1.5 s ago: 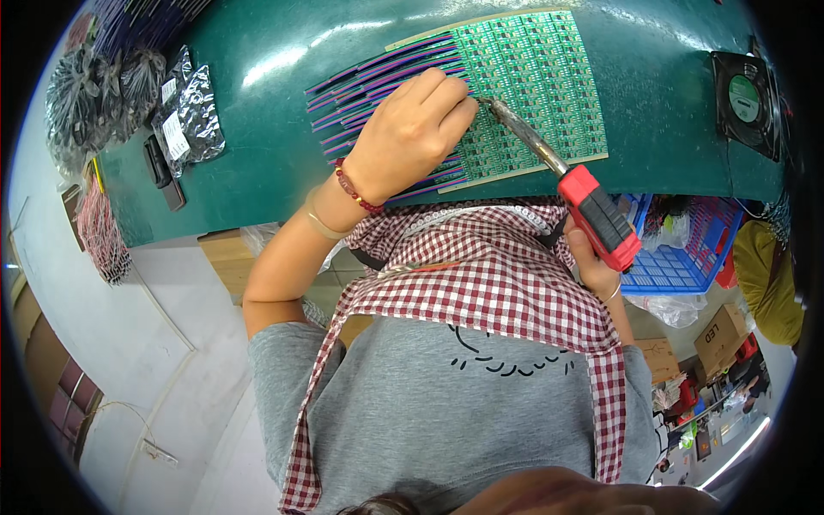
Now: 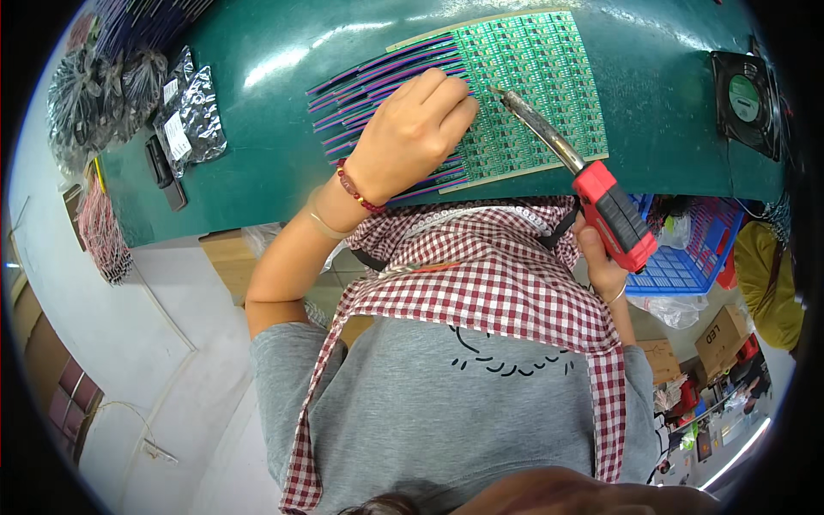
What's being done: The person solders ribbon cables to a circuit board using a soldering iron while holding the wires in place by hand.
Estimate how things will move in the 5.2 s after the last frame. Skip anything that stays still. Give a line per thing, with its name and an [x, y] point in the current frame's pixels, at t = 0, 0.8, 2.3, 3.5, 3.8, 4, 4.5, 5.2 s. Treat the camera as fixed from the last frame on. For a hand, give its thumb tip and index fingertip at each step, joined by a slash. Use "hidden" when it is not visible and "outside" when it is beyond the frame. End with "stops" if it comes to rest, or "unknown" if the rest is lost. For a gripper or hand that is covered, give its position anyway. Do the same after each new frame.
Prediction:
red soldering gun: [595, 184] [653, 170] [752, 230] [775, 165] [774, 164] [781, 169] [753, 149] [750, 133]
short purple ribbon cable: hidden hidden hidden [460, 60] [454, 65] [452, 69] [436, 77] [440, 80]
left hand: [453, 121]/[470, 105] [438, 124]/[441, 106] outside [459, 66]/[461, 61] [450, 70]/[451, 66] [448, 76]/[450, 71] [434, 83]/[437, 77] [434, 85]/[435, 78]
right hand: [576, 231]/[577, 212] [643, 216]/[624, 184] [742, 251]/[732, 219] [772, 168]/[758, 161] [770, 168]/[756, 161] [774, 173]/[761, 166] [746, 171]/[758, 164] [744, 158]/[758, 149]

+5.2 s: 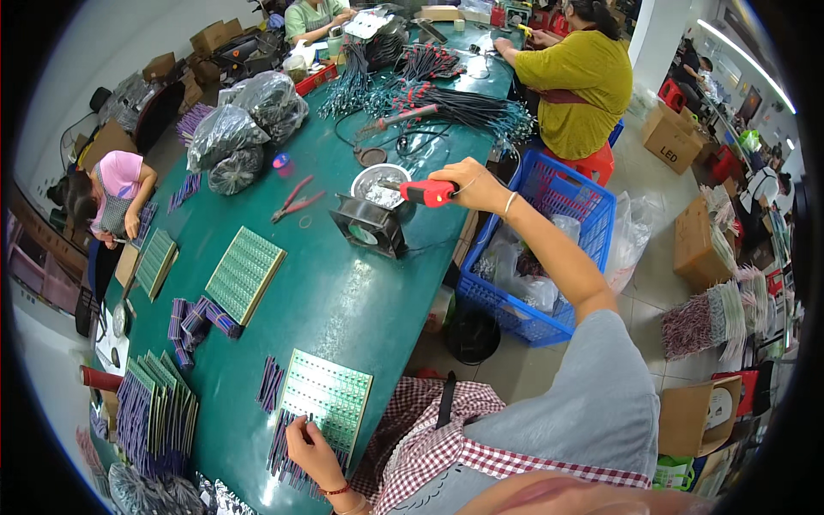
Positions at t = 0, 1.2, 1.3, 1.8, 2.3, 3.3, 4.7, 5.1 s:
red soldering gun: [418, 192] [473, 146] [492, 167] [522, 201] [491, 248] [432, 259] [387, 353] [409, 373]
short purple ribbon cable: [306, 421] [322, 435] [324, 430] hidden hidden hidden [318, 423] [328, 422]
left hand: [307, 426]/[304, 422] [327, 434]/[325, 434] [327, 432]/[325, 431] [339, 413]/[336, 413] [339, 411]/[337, 408] [328, 415]/[325, 417] [315, 422]/[310, 422] [331, 425]/[325, 426]
right hand: [441, 200]/[430, 184] [457, 173]/[455, 170] [473, 198]/[470, 185] [513, 229]/[494, 212] [483, 276]/[468, 258] [430, 291]/[411, 275] [406, 379]/[399, 368] [429, 401]/[419, 385]

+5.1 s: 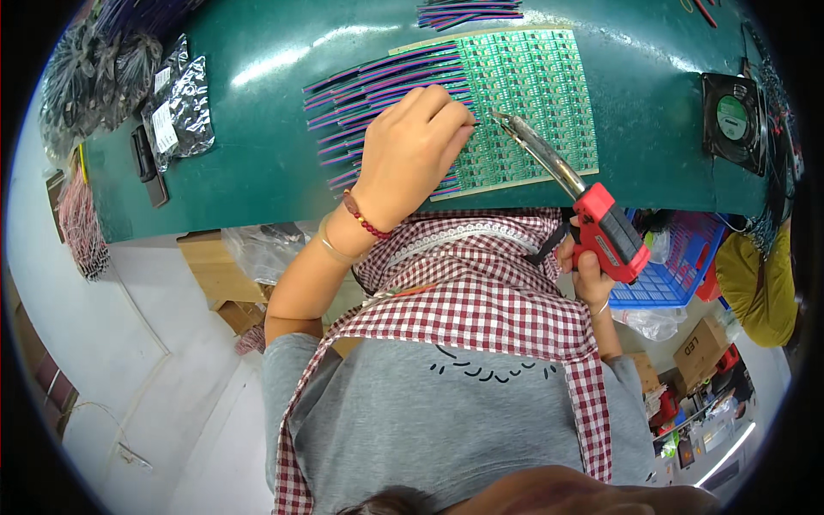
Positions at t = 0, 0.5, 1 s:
right hand: [583, 261]/[573, 216] [589, 260]/[579, 217] [572, 258]/[561, 234]

